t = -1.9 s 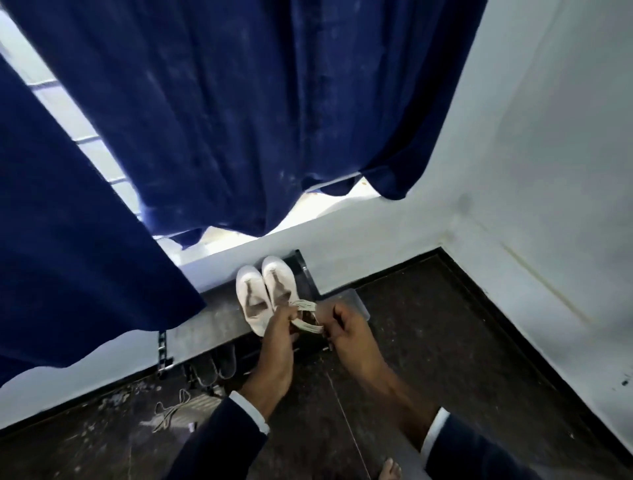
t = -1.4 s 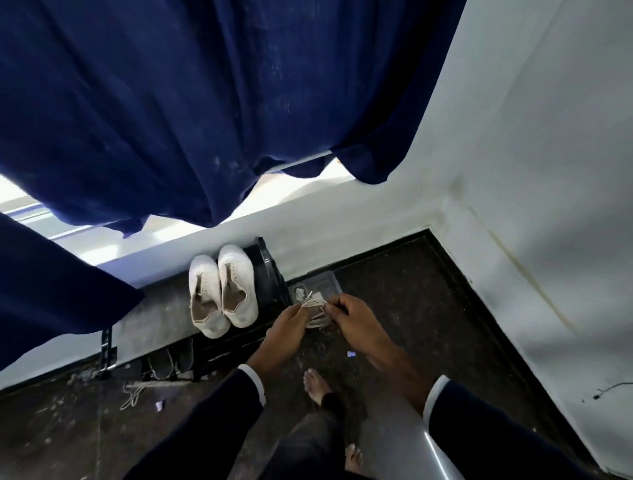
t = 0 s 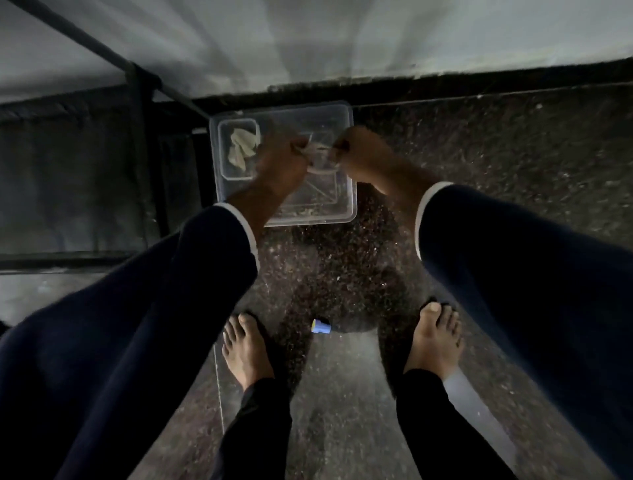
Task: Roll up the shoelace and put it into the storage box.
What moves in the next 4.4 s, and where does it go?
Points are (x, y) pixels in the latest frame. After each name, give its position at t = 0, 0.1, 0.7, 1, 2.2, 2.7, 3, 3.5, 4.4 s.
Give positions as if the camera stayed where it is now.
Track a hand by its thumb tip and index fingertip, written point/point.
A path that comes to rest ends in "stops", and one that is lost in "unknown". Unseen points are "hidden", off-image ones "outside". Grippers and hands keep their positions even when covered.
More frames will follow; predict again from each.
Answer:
left hand: (301, 163)/(306, 153) (237, 247)/(225, 225) unknown
right hand: (339, 152)/(340, 165) (332, 133)/(334, 134) unknown

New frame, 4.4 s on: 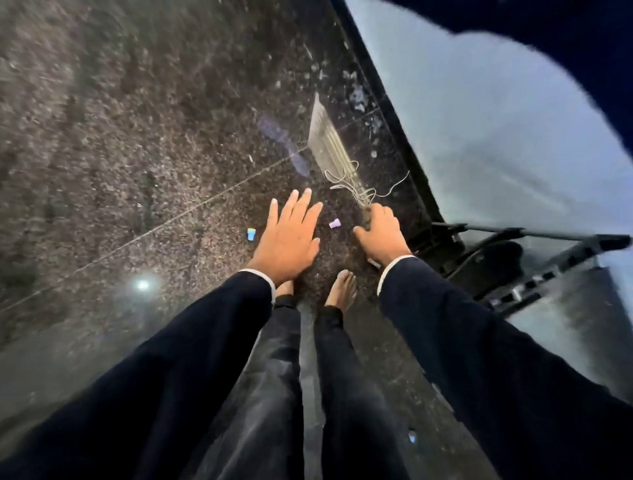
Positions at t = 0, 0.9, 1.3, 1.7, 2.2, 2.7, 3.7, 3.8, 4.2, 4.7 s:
white shoelace: (354, 187) (344, 178) (353, 185) (383, 237) hidden hidden hidden hidden hidden hidden
left hand: (315, 239)/(316, 202) (313, 227)/(311, 214) (307, 244)/(312, 233) (356, 271)/(369, 220) unknown
right hand: (356, 230)/(368, 213) (340, 194)/(341, 193) (352, 207)/(360, 207) (385, 250)/(396, 252) unknown

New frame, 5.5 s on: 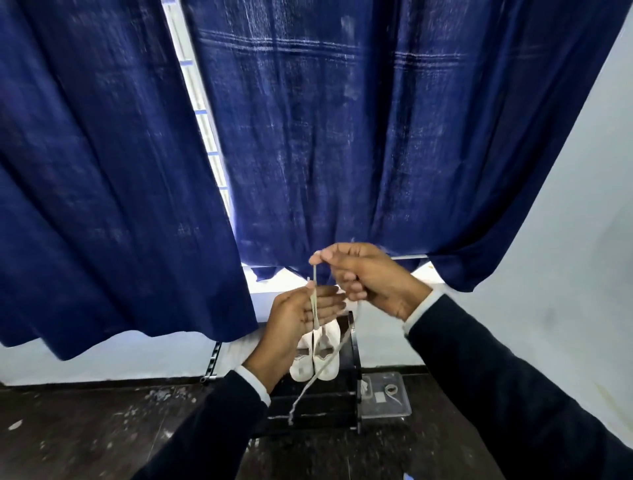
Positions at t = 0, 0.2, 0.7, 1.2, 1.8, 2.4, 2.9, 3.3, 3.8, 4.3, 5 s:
white shoelace: (315, 302) (302, 296) (320, 310) (317, 310) (310, 299) (308, 300) (324, 319) (314, 305) (325, 315) (329, 302) (409, 297)
left hand: (314, 283)/(335, 292) (292, 268)/(318, 271) (320, 293)/(339, 310) (316, 284)/(337, 301) (303, 274)/(327, 283) (299, 277)/(321, 283) (326, 292)/(345, 307) (307, 277)/(334, 288) (327, 288)/(345, 309) (319, 285)/(343, 289) (395, 284)/(414, 284)
right hand: (324, 253)/(311, 264) (311, 316)/(302, 330) (337, 257)/(333, 274) (335, 313)/(340, 324) (320, 329)/(323, 350) (315, 318)/(307, 338) (339, 259)/(335, 280) (324, 336)/(317, 353) (337, 264)/(337, 285) (329, 318)/(334, 318) (428, 310)/(414, 303)

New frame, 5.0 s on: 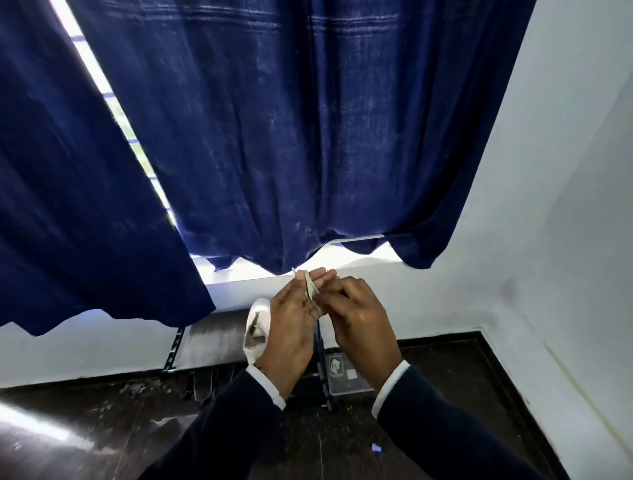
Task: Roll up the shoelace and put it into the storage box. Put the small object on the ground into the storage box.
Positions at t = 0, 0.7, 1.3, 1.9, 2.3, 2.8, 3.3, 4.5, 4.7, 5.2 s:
white shoelace: (311, 288) (339, 289) (368, 320) (377, 367) (364, 373) stops
small blue stamp toy: (376, 448) (376, 448) (376, 448) (376, 448) (376, 448) (376, 448) (376, 448) (362, 371) stops
left hand: (301, 274)/(324, 273) (334, 283)/(345, 282) (367, 317)/(373, 318) (366, 364)/(369, 357) (362, 368)/(361, 364) (356, 375)/(355, 374) (356, 388)/(355, 379) (352, 401)/(350, 383) stops
right hand: (326, 301)/(317, 294) (344, 295)/(339, 290) (370, 332)/(367, 325) (378, 365)/(379, 366) (363, 371)/(361, 369) (362, 368)/(361, 363) (376, 394)/(374, 394) (361, 373)/(362, 373) (363, 380)/(363, 379) (373, 381)/(369, 377)

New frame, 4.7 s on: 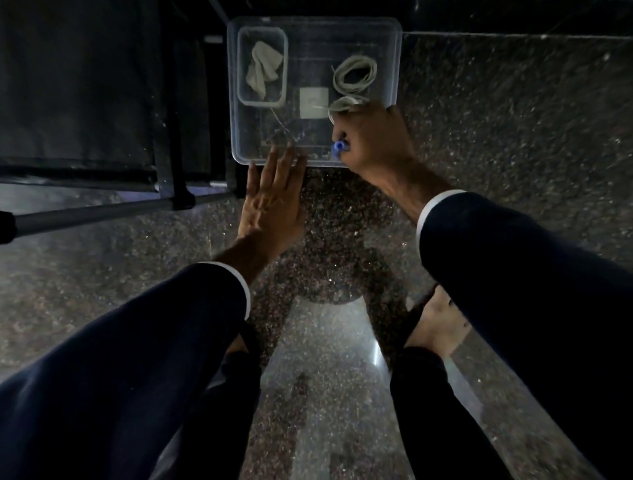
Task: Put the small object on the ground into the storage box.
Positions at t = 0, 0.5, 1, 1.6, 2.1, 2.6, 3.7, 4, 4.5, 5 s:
left hand: (296, 207)/(299, 152) (299, 215)/(296, 158) (405, 406)/(340, 187) unknown
right hand: (339, 143)/(341, 138) (372, 156)/(360, 140) (574, 378)/outside unknown

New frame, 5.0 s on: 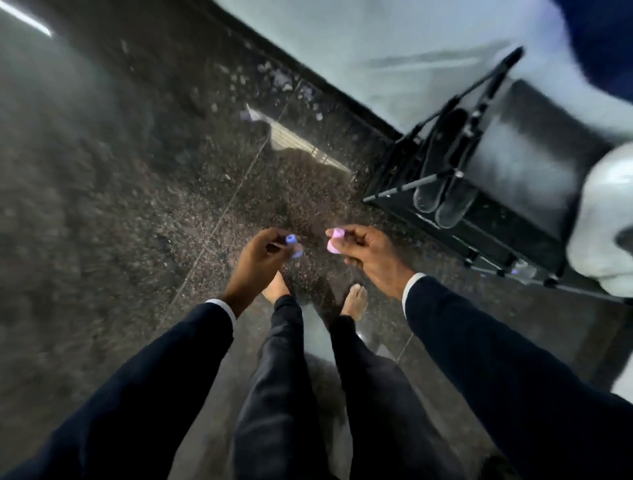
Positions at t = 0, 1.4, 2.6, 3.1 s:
small blue stamp toy: (294, 245) outside (508, 264) (502, 264)
small pink stamp toy: (335, 240) outside (524, 270) (510, 268)
left hand: (294, 250)/(292, 246) outside (510, 266)/(508, 264) (504, 262)/(502, 261)
right hand: (332, 242)/(329, 233) outside (528, 269)/(521, 271) (512, 267)/(508, 268)

